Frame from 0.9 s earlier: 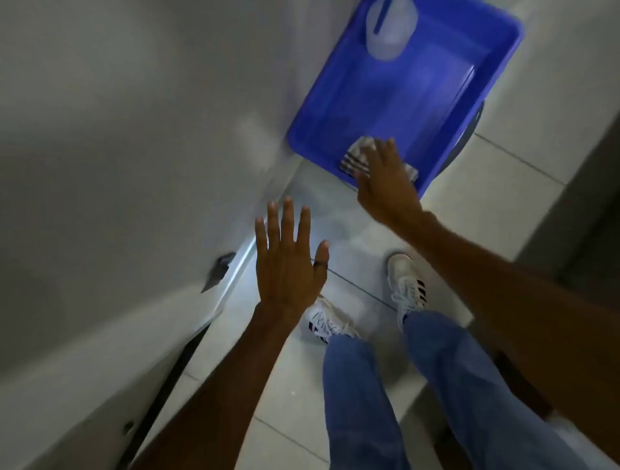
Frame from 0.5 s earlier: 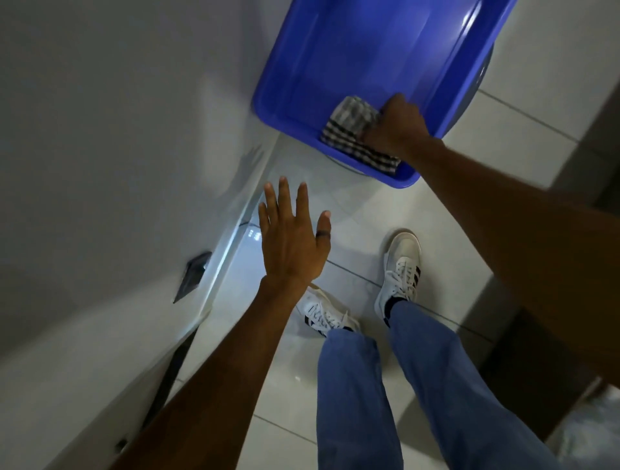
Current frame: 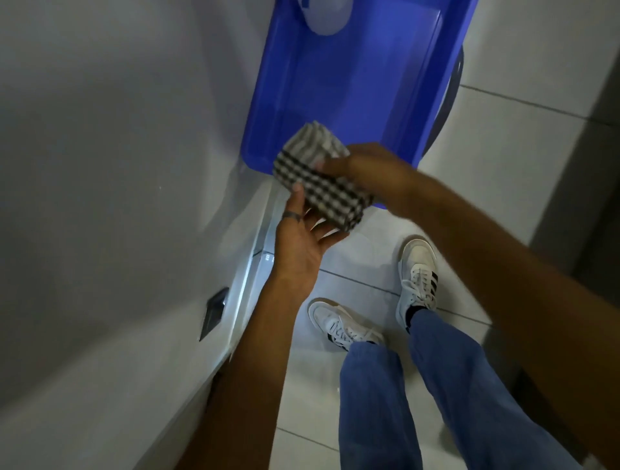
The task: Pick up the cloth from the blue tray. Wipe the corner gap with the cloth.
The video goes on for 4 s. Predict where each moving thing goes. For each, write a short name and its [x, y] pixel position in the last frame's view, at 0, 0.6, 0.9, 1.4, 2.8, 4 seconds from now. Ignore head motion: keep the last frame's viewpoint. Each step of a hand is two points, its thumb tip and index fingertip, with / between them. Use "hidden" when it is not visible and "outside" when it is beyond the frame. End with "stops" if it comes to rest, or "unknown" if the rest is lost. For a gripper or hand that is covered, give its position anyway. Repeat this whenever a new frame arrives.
black and white checkered cloth: [322, 175] [314, 260] [279, 244] [275, 181] [269, 219] [256, 274]
left hand: [297, 189]/[321, 187] [286, 272]/[271, 248] [255, 245]/[263, 214] [253, 235]/[263, 205] [251, 252]/[259, 220] [225, 307]/[214, 281]
right hand: [318, 161]/[323, 166] [316, 257]/[317, 256] [279, 248]/[281, 242] [272, 184]/[281, 172] [270, 223]/[273, 212] [259, 283]/[259, 267]

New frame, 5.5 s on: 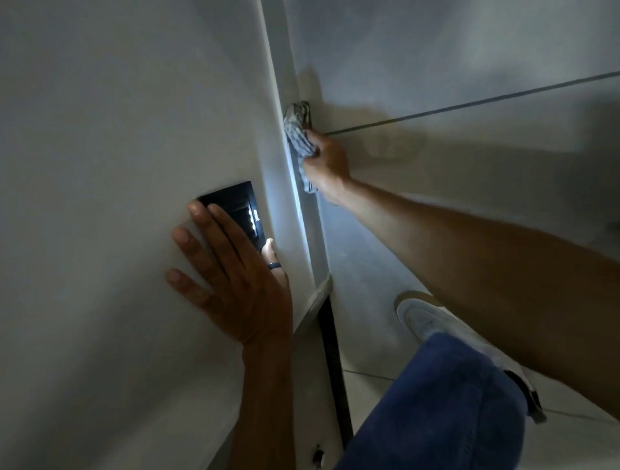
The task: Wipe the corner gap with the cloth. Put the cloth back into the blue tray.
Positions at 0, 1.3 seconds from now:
black and white checkered cloth: [302, 144] [476, 8]
left hand: [243, 238]/[210, 206] [387, 120]/[393, 89]
right hand: [310, 165]/[301, 136] outside

